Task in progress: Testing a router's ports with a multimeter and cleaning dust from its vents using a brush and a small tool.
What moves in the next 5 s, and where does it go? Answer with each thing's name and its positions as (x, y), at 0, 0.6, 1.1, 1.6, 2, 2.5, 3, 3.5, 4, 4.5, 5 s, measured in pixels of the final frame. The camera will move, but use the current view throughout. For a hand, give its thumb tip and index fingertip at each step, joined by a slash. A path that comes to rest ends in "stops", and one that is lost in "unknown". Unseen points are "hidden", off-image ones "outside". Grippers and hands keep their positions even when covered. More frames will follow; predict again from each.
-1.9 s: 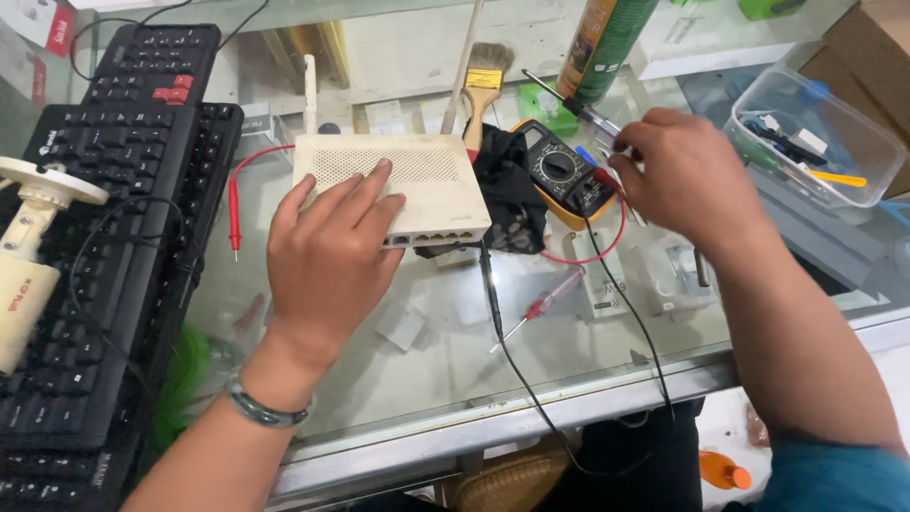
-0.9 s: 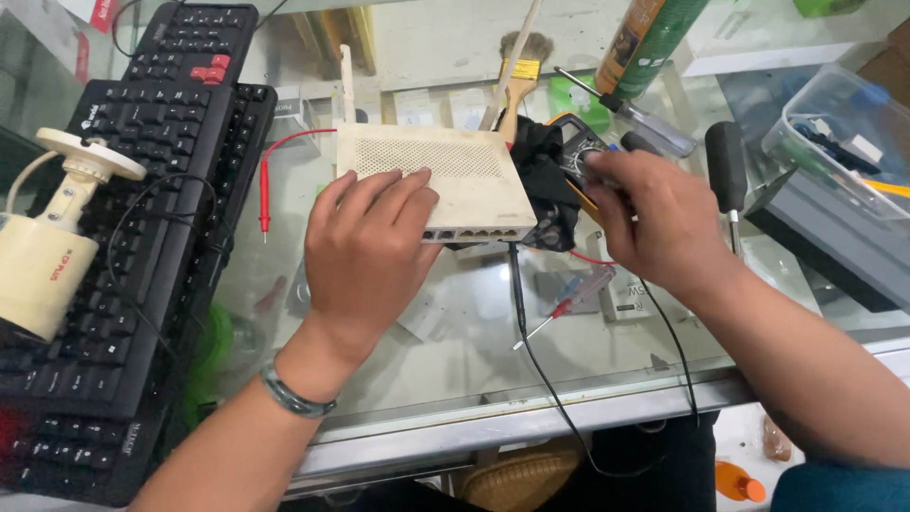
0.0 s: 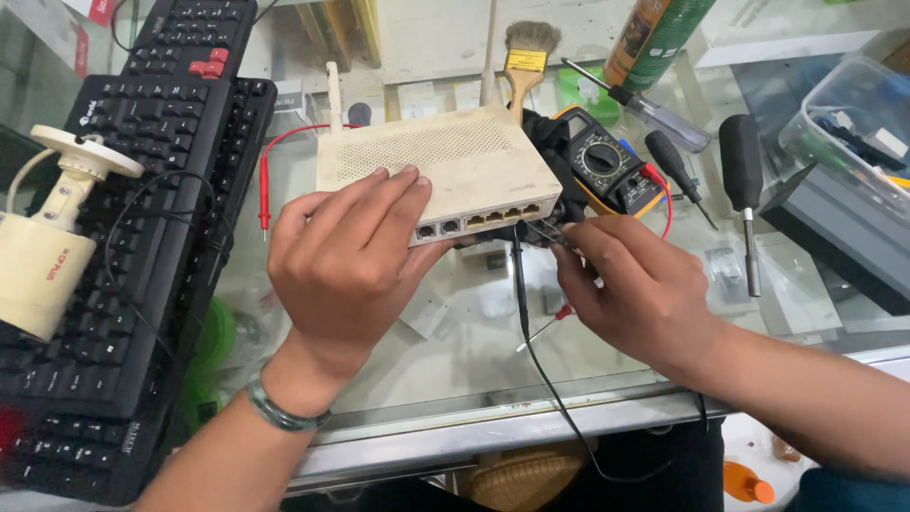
cream-white router with antennas: (438, 174) (446, 173) (453, 173) (465, 176) (438, 174) (437, 168) (431, 178) (427, 170) (429, 170) (440, 176) (446, 169)
metal tweezers: (555, 238) (568, 226) (576, 225) (582, 225) (545, 199) (617, 202) (599, 216) (572, 219) (564, 230) (557, 234) (548, 222)
left hand: (454, 213)/(425, 190) (485, 235)/(427, 192) (498, 247)/(424, 202) (507, 249)/(437, 210) (493, 217)/(440, 191) (478, 212)/(431, 191) (476, 223)/(432, 197) (474, 218)/(418, 189) (476, 222)/(420, 189) (488, 229)/(432, 197) (459, 226)/(445, 201)
right hand: (569, 243)/(572, 238) (569, 235)/(583, 230) (572, 235)/(593, 226) (580, 233)/(594, 228) (546, 199)/(559, 213) (613, 217)/(619, 231) (588, 227)/(604, 224) (572, 220)/(580, 226) (580, 228)/(580, 227) (549, 226)/(556, 226) (546, 220)/(554, 215)

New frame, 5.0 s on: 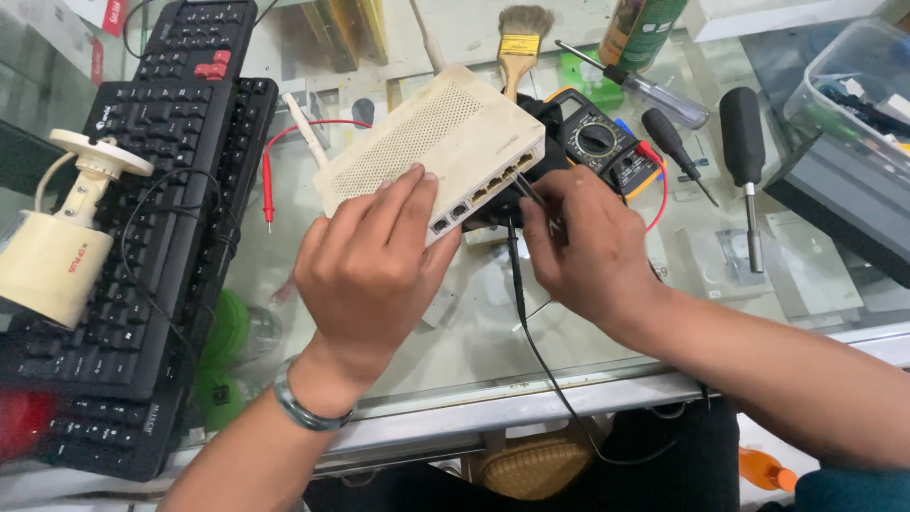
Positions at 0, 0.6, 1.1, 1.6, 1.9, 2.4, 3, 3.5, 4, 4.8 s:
cream-white router with antennas: (431, 154) (435, 162) (434, 165) (435, 168) (431, 170) (428, 177) (421, 156) stops
metal tweezers: (537, 203) (530, 190) (525, 198) (526, 194) (538, 195) (556, 185) (579, 173) (545, 182) (538, 188) (523, 201)
left hand: (448, 210)/(430, 184) (456, 216)/(449, 186) (455, 221)/(448, 191) (453, 224)/(452, 195) (450, 223)/(448, 192) (448, 229)/(450, 200) (446, 209)/(428, 181) (444, 209)/(426, 182) (449, 211)/(428, 179) (452, 214)/(429, 181)
right hand: (535, 202)/(543, 196) (535, 197)/(542, 216) (521, 204)/(530, 204) (524, 199)/(550, 227) (547, 205)/(561, 224) (594, 236)/(579, 241) (582, 198)/(579, 180) (561, 191)/(549, 180) (614, 154)/(607, 146) (526, 202)/(532, 198)

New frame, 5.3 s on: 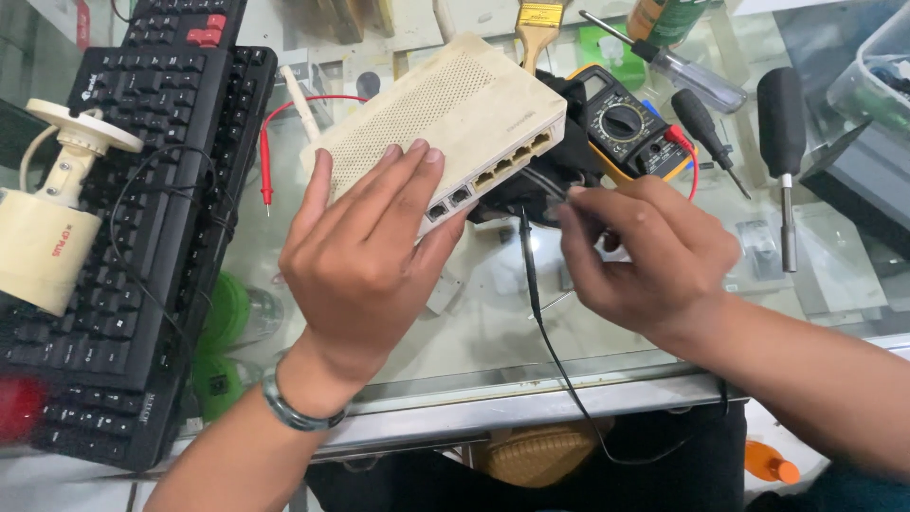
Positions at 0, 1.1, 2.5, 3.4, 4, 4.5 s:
cream-white router with antennas: (434, 135) (478, 131) (477, 132) (421, 134) (407, 99) (413, 103)
metal tweezers: (555, 191) (579, 200) (563, 182) (525, 182) (629, 44) (597, 26)
left hand: (464, 196)/(438, 165) (483, 211)/(447, 169) (486, 201)/(462, 166) (425, 173)/(433, 146) (385, 143)/(401, 119) (390, 141)/(412, 96)
right hand: (570, 198)/(578, 196) (592, 219)/(608, 209) (576, 187)/(581, 187) (556, 165)/(552, 179) (629, 50)/(576, 77) (561, 53)/(544, 56)

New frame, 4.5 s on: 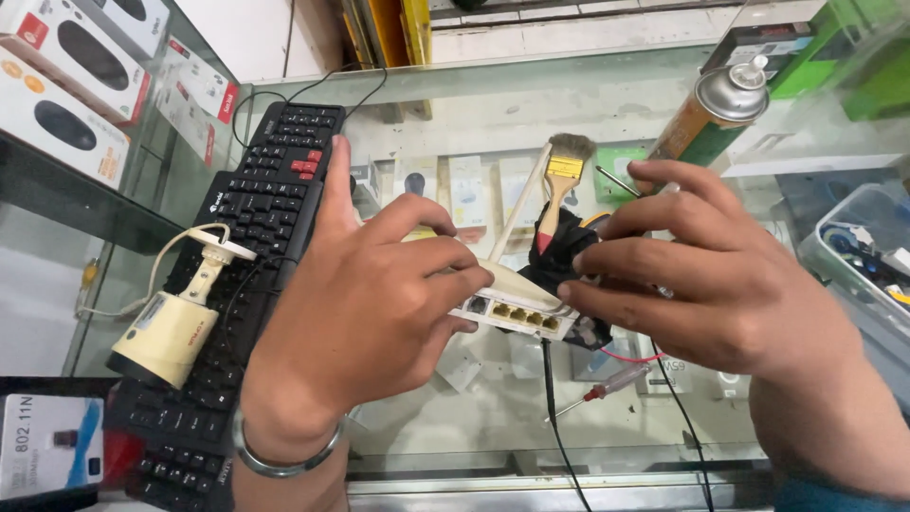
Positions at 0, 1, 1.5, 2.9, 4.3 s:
cream-white router with antennas: (476, 289) (474, 299) (473, 308) (477, 296) (484, 290)
metal tweezers: (604, 277) (596, 288) hidden hidden (569, 341)
left hand: (457, 310)/(477, 288) (450, 320)/(477, 294) (458, 334)/(479, 309) (479, 327)/(479, 320) (495, 334)/(471, 323)
right hand: (581, 288)/(570, 289) (532, 320)/(572, 322) (548, 340)/(549, 331) (628, 295)/(620, 308) (581, 354)/(586, 348)

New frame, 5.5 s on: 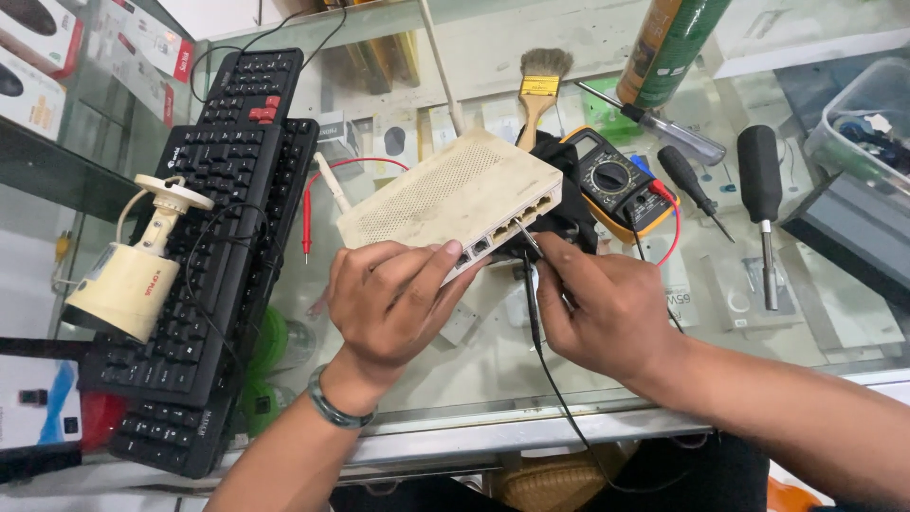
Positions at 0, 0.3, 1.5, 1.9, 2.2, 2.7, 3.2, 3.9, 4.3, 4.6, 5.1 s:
cream-white router with antennas: (449, 203) (444, 202) (432, 197) (437, 200) stops
metal tweezers: (537, 247) (549, 256) (565, 235) (565, 235) (562, 235) (558, 237) (554, 240) (553, 233) (541, 227) stops
left hand: (472, 252)/(458, 244) (460, 248)/(439, 240) (453, 255)/(409, 244) (463, 257)/(418, 249) (462, 261)/(419, 247) (466, 259)/(426, 248) (462, 261)/(427, 246) (461, 259)/(427, 248) (457, 253)/(438, 246) (457, 249)/(442, 241) (463, 250)/(450, 242)
right hand: (553, 257)/(534, 240) (564, 270)/(548, 251) (585, 251)/(574, 231) (578, 252)/(568, 222) (573, 253)/(569, 223) (568, 256)/(563, 224) (567, 254)/(559, 228) (569, 256)/(562, 225) (574, 264)/(549, 219) (576, 270)/(553, 230) (580, 274)/(555, 233)

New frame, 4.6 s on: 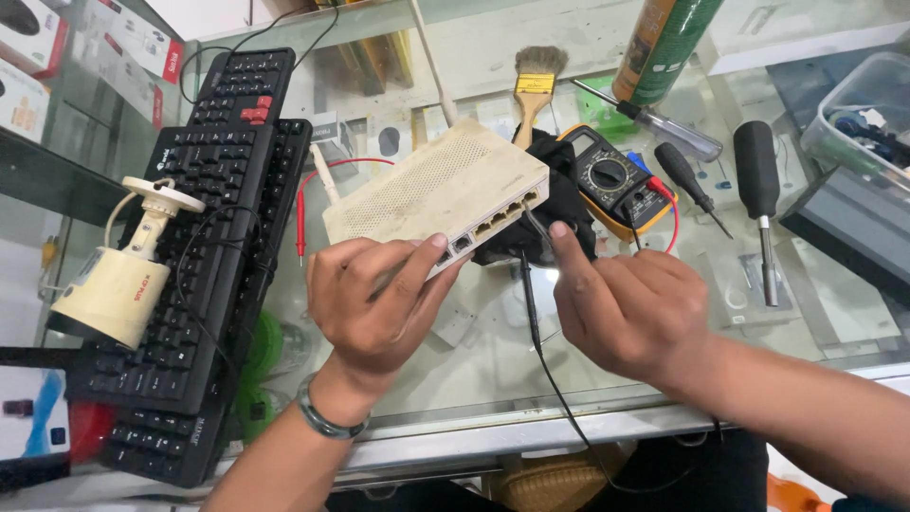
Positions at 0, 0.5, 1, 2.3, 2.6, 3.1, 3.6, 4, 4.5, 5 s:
left hand: (456, 248)/(442, 240) (463, 249)/(449, 241) (464, 248)/(453, 239) (472, 252)/(466, 243) stops
right hand: (578, 268)/(554, 227) (581, 272)/(555, 231) (584, 276)/(565, 228) (576, 266)/(562, 231) (578, 266)/(560, 231) (576, 274)/(562, 238) (583, 264)/(564, 231) (576, 272)/(561, 232) (577, 263)/(563, 233) (575, 286)/(562, 247)

